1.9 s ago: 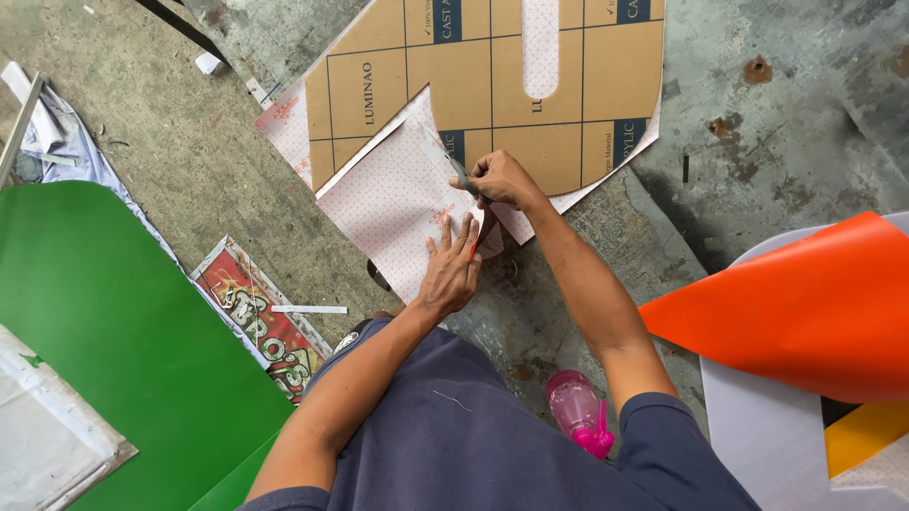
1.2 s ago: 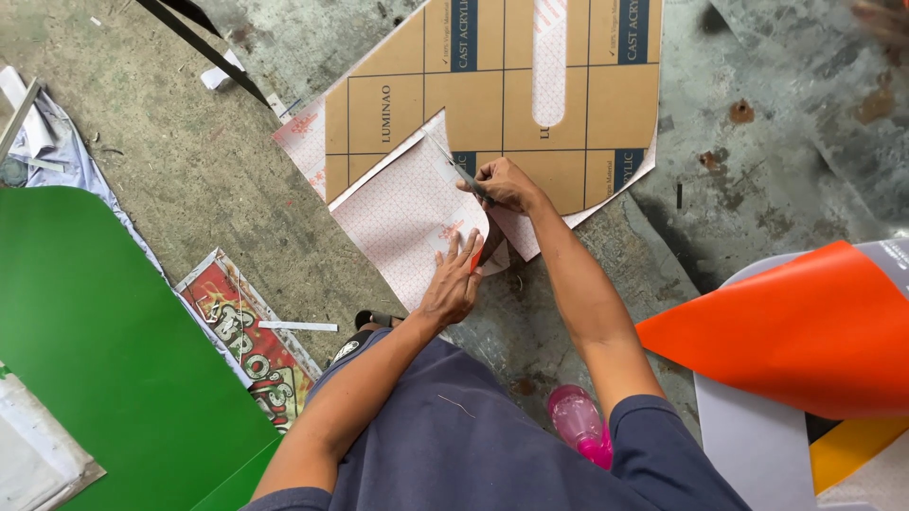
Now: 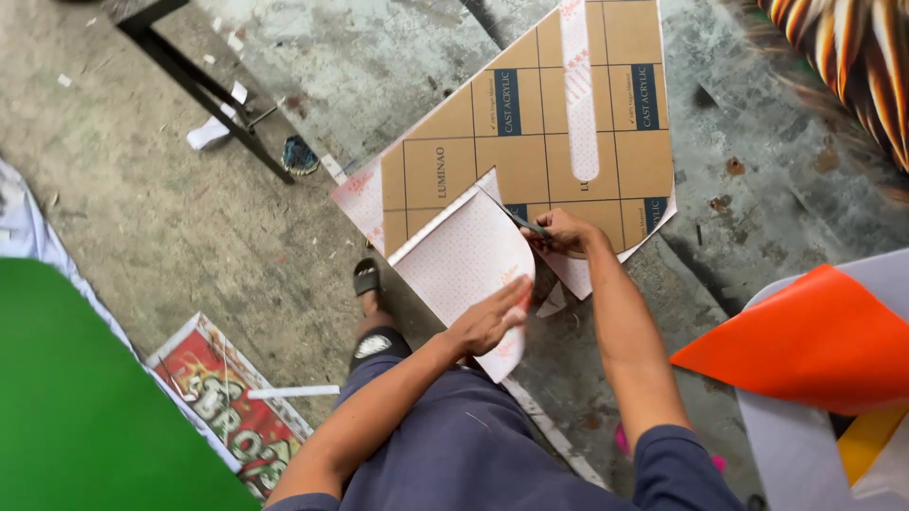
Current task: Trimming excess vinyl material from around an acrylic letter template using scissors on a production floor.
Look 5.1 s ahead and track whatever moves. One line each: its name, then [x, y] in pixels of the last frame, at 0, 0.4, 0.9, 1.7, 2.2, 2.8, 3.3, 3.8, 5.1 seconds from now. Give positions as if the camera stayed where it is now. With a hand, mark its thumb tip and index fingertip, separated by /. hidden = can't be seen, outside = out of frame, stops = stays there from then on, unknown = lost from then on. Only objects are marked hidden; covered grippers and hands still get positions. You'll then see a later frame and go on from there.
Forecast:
black-handled scissors: [525, 224] [567, 273] [447, 241] [439, 232] [531, 381] [533, 414] [721, 411] outside [774, 377]
brown paper-covered acrylic letter P: [528, 149] [536, 153] [537, 160] [535, 160] [526, 173] [529, 135] [537, 138] [524, 150] [538, 136]
square orange vinyl piece with white backing: [466, 270] [477, 266] [477, 266] [477, 266] [477, 266] [512, 330] [737, 344] outside [772, 470]
left hand: [525, 315]/[533, 280] [419, 239]/[426, 204] [409, 229]/[429, 203] [403, 224]/[424, 200] [448, 213]/[466, 199] [448, 197]/[486, 193] [460, 222]/[468, 194] [347, 359]/[329, 348] [434, 188]/[396, 130]
right hand: [515, 236]/[534, 242] [552, 284]/[562, 287] [436, 241]/[425, 256] [424, 226]/[420, 240] [500, 366]/[514, 389] [517, 412]/[534, 417] unknown

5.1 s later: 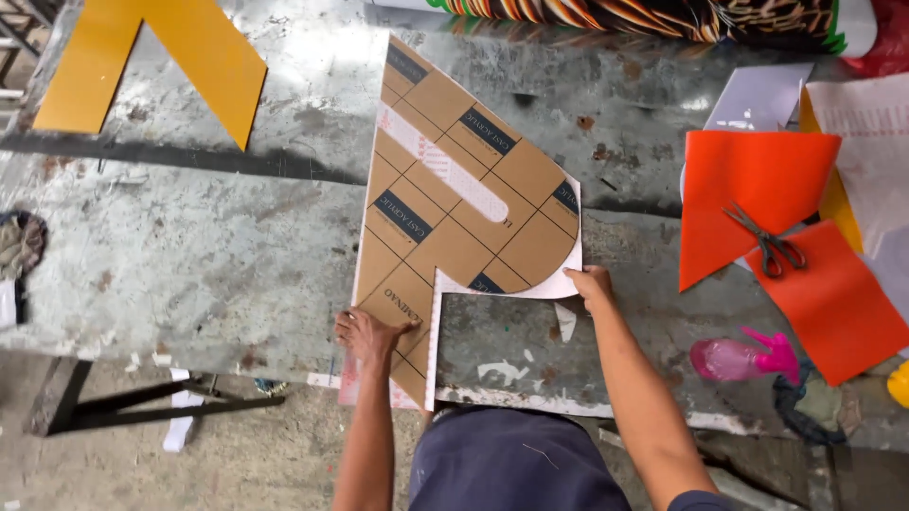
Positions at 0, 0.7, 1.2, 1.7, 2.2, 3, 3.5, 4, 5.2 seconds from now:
brown paper-covered acrylic letter P: [452, 220] [426, 224] [410, 227] [394, 309] stops
large orange vinyl sheet with white patterned backing: [469, 189] [584, 205] [552, 196] [499, 182] [497, 251] [440, 225] [430, 224] [421, 218] [489, 226]
left hand: [418, 325]/[352, 310] [333, 297]/[335, 290] [351, 318]/[348, 309] [344, 315]/[395, 284] [390, 274]/[387, 268] [320, 263]/[312, 259] [315, 285]/[310, 286] [301, 275]/[301, 281] [412, 313]/[382, 283]
right hand: [563, 268]/[575, 269] [666, 219]/[677, 220] unknown

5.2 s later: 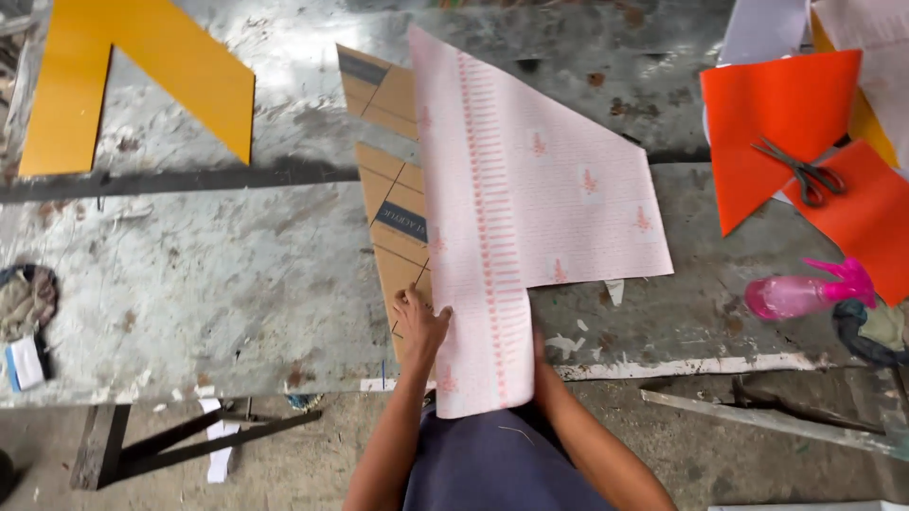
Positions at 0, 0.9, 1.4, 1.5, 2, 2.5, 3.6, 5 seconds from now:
brown paper-covered acrylic letter P: [398, 213] [398, 213] [398, 213] [398, 213] [398, 213] [398, 213] [398, 213] [394, 245]
large orange vinyl sheet with white patterned backing: [518, 206] [438, 203] [450, 192] [450, 195] [454, 194] [450, 196] [452, 196] [473, 193]
left hand: [451, 309]/[414, 283] [377, 313]/[369, 303] [378, 305]/[370, 295] [379, 305]/[370, 295] [374, 308]/[365, 297] [371, 309]/[370, 302] [389, 316]/[376, 301] [408, 291]/[404, 296]
right hand: [535, 303]/[519, 300] [470, 349]/[467, 313] [557, 273]/[582, 260] [569, 261]/[600, 253] [586, 251]/[593, 242] [594, 253]/[597, 248] [602, 242]/[608, 241] [518, 303]/[515, 296]

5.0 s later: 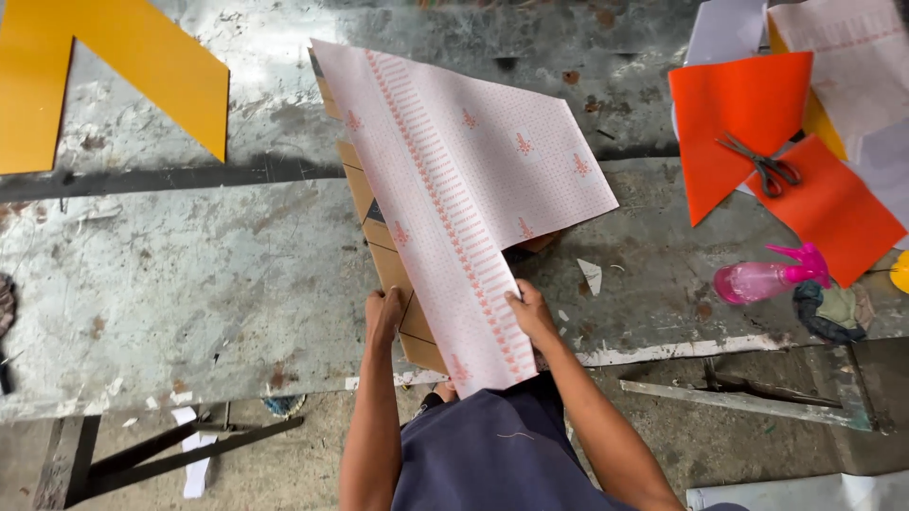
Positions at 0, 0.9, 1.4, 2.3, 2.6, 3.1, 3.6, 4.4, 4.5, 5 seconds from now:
brown paper-covered acrylic letter P: [381, 241] [238, 126] [510, 198] [492, 211] stops
large orange vinyl sheet with white patterned backing: [462, 185] [503, 197] [504, 157] stops
left hand: [396, 287]/[392, 293] [165, 326]/[122, 298] [426, 258]/[417, 239] [439, 283]/[408, 261] [418, 273]/[404, 263] [409, 265]/[400, 257] [404, 259]/[396, 251] [426, 297]/[404, 270] [424, 323]/[410, 297] [426, 359]/[409, 326]
right hand: [506, 295]/[503, 289] [486, 300]/[510, 276] [598, 244]/[630, 238] [585, 255]/[588, 256] [583, 256]/[585, 256] [579, 257]/[582, 257] [564, 263]/[580, 258] [570, 248]/[579, 257] [578, 246]/[583, 257] [581, 241]/[581, 246]

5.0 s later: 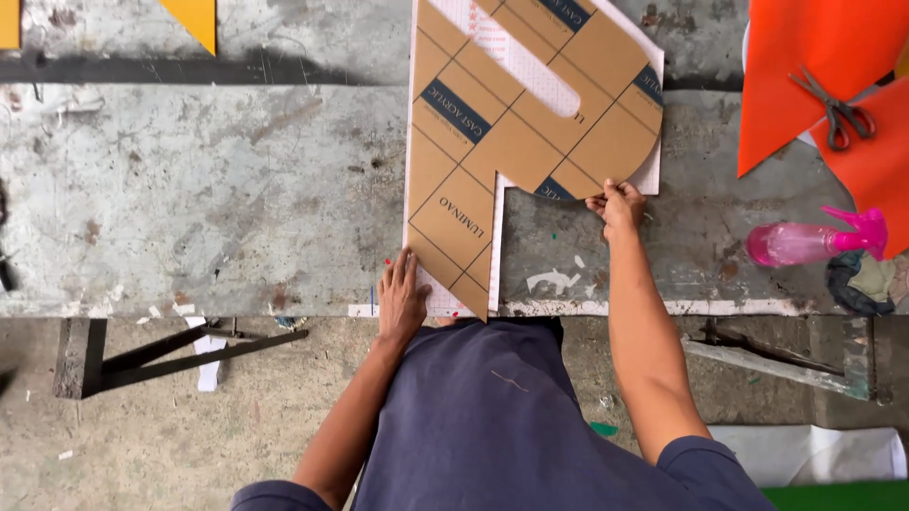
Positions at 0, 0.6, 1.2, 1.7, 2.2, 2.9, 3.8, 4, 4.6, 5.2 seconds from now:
brown paper-covered acrylic letter P: [514, 125] [518, 108] [517, 104] [514, 105] stops
left hand: [430, 289]/[415, 253] [428, 288]/[419, 241] [428, 286]/[419, 238] [430, 236]/[408, 214] [427, 235]/[407, 216] [427, 234]/[406, 219] [427, 238]/[407, 217] stops
right hand: [611, 177]/[609, 182] [608, 162]/[619, 163] stops

